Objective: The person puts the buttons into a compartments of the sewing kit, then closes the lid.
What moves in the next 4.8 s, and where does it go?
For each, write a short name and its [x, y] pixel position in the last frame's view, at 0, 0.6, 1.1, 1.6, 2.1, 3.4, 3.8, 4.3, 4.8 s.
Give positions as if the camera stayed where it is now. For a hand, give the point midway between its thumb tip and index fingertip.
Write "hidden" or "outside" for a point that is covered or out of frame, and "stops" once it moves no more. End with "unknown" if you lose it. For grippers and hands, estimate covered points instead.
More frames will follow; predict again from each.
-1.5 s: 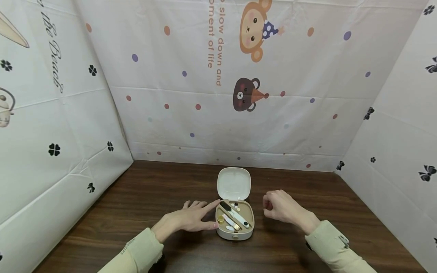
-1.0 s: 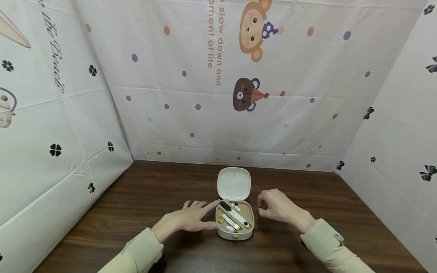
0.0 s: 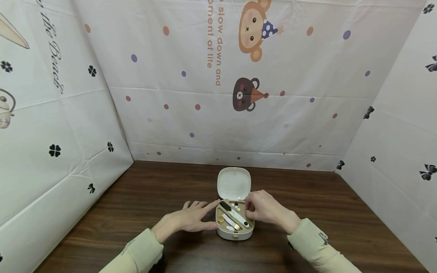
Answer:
right hand: [251, 214] [245, 214] [245, 214] [249, 212] [258, 211] [282, 209] stops

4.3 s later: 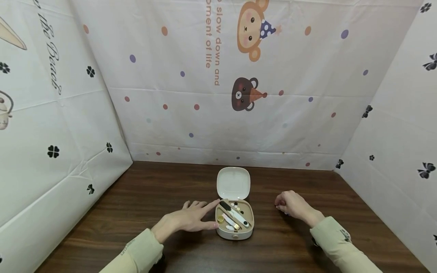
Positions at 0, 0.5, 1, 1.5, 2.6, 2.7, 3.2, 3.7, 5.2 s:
right hand: [279, 210] [280, 211] [282, 211] [279, 211] [259, 207] [256, 207] [246, 208] [241, 208] [246, 207]

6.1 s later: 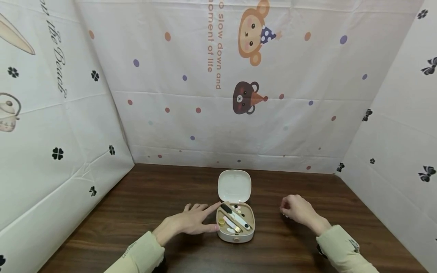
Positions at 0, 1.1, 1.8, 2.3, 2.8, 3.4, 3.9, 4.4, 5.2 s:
right hand: [284, 213] [285, 217] [285, 217] [286, 216] [286, 218] [285, 218] [278, 214] [268, 211] [252, 211]

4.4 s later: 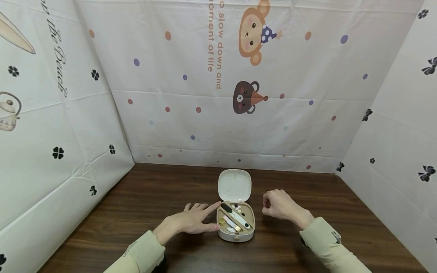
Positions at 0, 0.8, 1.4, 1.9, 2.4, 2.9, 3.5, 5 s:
right hand: [269, 211] [252, 210] [246, 210] [247, 212] [247, 212] [248, 213] [248, 211] [292, 220]

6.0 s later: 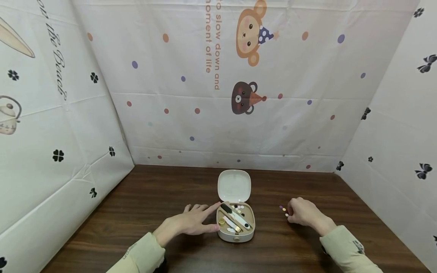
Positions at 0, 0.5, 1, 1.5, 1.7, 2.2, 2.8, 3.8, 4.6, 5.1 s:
right hand: [294, 221] [295, 218] [300, 222] [299, 223] [298, 223] [296, 221] [282, 215] [254, 210] [249, 210] [249, 214]

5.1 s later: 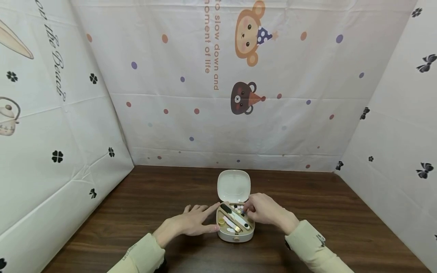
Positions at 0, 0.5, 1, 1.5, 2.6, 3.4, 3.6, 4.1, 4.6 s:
right hand: [248, 214] [246, 214] [254, 210] [280, 208] [291, 216] [291, 216] [290, 215] [280, 211] [263, 209]

